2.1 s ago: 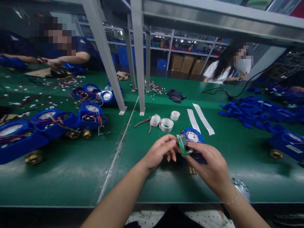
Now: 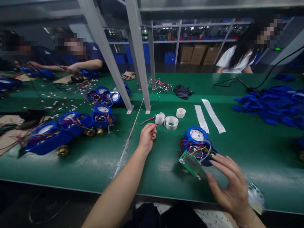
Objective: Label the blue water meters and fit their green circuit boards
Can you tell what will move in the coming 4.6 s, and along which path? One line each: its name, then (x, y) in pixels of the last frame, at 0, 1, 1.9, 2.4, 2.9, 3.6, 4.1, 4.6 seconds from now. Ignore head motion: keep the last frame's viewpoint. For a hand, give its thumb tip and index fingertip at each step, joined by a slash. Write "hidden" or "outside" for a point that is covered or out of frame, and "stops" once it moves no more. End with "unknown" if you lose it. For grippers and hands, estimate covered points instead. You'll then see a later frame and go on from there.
blue water meter: (198, 146) (202, 138) (199, 137) (226, 139) stops
green circuit board: (191, 163) (187, 146) (190, 147) (195, 150) stops
large white label roll: (171, 123) (171, 122) (174, 119) (191, 130) (199, 143) (195, 142) stops
left hand: (156, 125)/(155, 127) (175, 131)/(175, 124) (174, 116)/(176, 122) (195, 140)/(193, 136) (205, 151)/(202, 149) (198, 143)/(195, 141) (201, 146)/(198, 141) (197, 156)/(197, 151)
right hand: (207, 173)/(213, 160) (194, 154)/(220, 136) (195, 155)/(215, 137) (212, 156)/(212, 147) (212, 161)/(207, 159) (213, 156)/(207, 157) (214, 161)/(220, 149) (219, 165)/(222, 152)

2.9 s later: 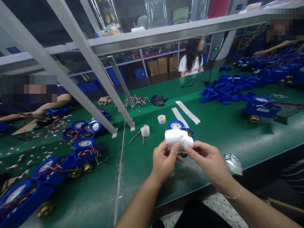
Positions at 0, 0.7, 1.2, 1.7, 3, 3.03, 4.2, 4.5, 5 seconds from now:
blue water meter: (180, 130) (180, 130) (180, 130) (180, 130) (180, 130) (180, 130) (202, 131) (205, 145) (171, 155)
green circuit board: (173, 146) (173, 146) (173, 146) (173, 146) (173, 146) (173, 146) (195, 137) (207, 122) (197, 137)
large white label roll: (178, 139) (175, 139) (175, 139) (175, 140) (152, 136) stops
small white label sticker: hidden hidden hidden (189, 146) (208, 141) (208, 143) (203, 126) (205, 121) (214, 138)
left hand: (179, 144)/(179, 143) (173, 140)/(173, 139) (175, 141)/(174, 138) (176, 150)/(176, 146) (159, 138)/(157, 135) (160, 140)/(158, 135) (173, 146)/(180, 141) (177, 153)/(177, 145) (184, 158)/(177, 145)
right hand: (185, 149)/(183, 149) (186, 145)/(185, 148) (188, 148)/(191, 138) (191, 150)/(189, 140) (213, 141)/(211, 142) (213, 142)/(211, 143) (189, 141)/(201, 129) (205, 125)/(208, 122) (218, 137)/(216, 135)

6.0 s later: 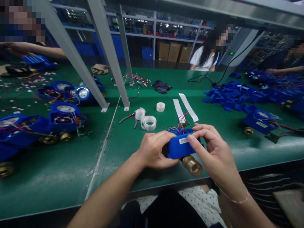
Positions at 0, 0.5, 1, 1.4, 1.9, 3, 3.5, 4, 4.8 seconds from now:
blue water meter: (182, 146) (181, 145) (187, 147) (195, 162) (189, 142) (189, 142) (188, 142) stops
green circuit board: (186, 125) (187, 126) (188, 127) (192, 144) (196, 161) (214, 161) (217, 161) (199, 160) (185, 152)
left hand: (180, 158)/(177, 141) (179, 157)/(177, 140) (180, 159)/(180, 142) (190, 179)/(190, 170) (178, 154)/(183, 150) (177, 154)/(185, 149) (176, 154)/(184, 149) (192, 177)/(189, 155) (183, 160)/(178, 161)
right hand: (189, 138)/(190, 140) (188, 137)/(190, 139) (188, 140)/(197, 131) (209, 172)/(221, 173) (201, 165)/(215, 144) (221, 151)/(208, 147) (224, 144)/(205, 149) (234, 165)/(210, 150) (193, 165)/(196, 149)

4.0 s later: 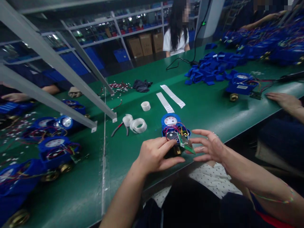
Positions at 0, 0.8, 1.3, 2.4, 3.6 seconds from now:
green circuit board: (186, 144) (172, 142) (173, 146) (171, 143) (171, 143)
left hand: (183, 161)/(176, 143) (169, 150)/(166, 152) (171, 152)/(170, 152) (170, 151)/(167, 153) (170, 147)/(168, 152)
right hand: (209, 139)/(192, 132) (178, 151)/(179, 135) (177, 147)/(172, 140) (182, 152)/(182, 152) (215, 136)/(217, 136)

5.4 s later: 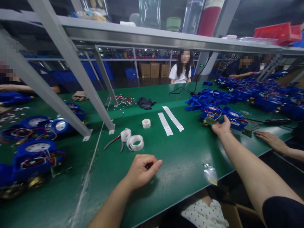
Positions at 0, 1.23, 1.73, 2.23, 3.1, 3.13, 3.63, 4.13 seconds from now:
blue water meter: (36, 160) (29, 160) (60, 179) (158, 168) (163, 137) stops
green circuit board: hidden hidden (81, 190) (169, 200) (170, 151) (170, 151) (168, 146) (163, 144)
left hand: (161, 162)/(155, 173) (30, 176)/(40, 160) (66, 205)/(61, 186) (156, 204)/(159, 180) (165, 157)/(166, 142) (165, 157)/(166, 142) (165, 153)/(165, 148) (162, 150)/(163, 146)

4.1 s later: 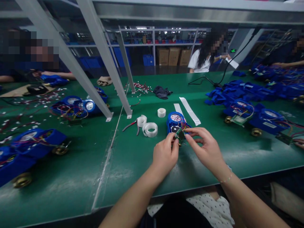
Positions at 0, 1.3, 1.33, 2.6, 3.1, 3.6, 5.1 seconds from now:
green circuit board: (180, 135) (178, 134) (178, 135) (192, 129) (201, 125) (202, 127) (185, 144)
left hand: (177, 140)/(179, 137) (176, 136)/(175, 136) (176, 136)/(175, 136) (183, 139)/(180, 137) (182, 140)/(180, 137) (187, 146)/(181, 154) (161, 114)/(162, 110)
right hand: (188, 136)/(186, 131) (217, 156)/(219, 156) (223, 157)/(225, 158) (194, 141)/(199, 132) (207, 132)/(205, 129) (204, 136)/(205, 131) (208, 141)/(200, 147)

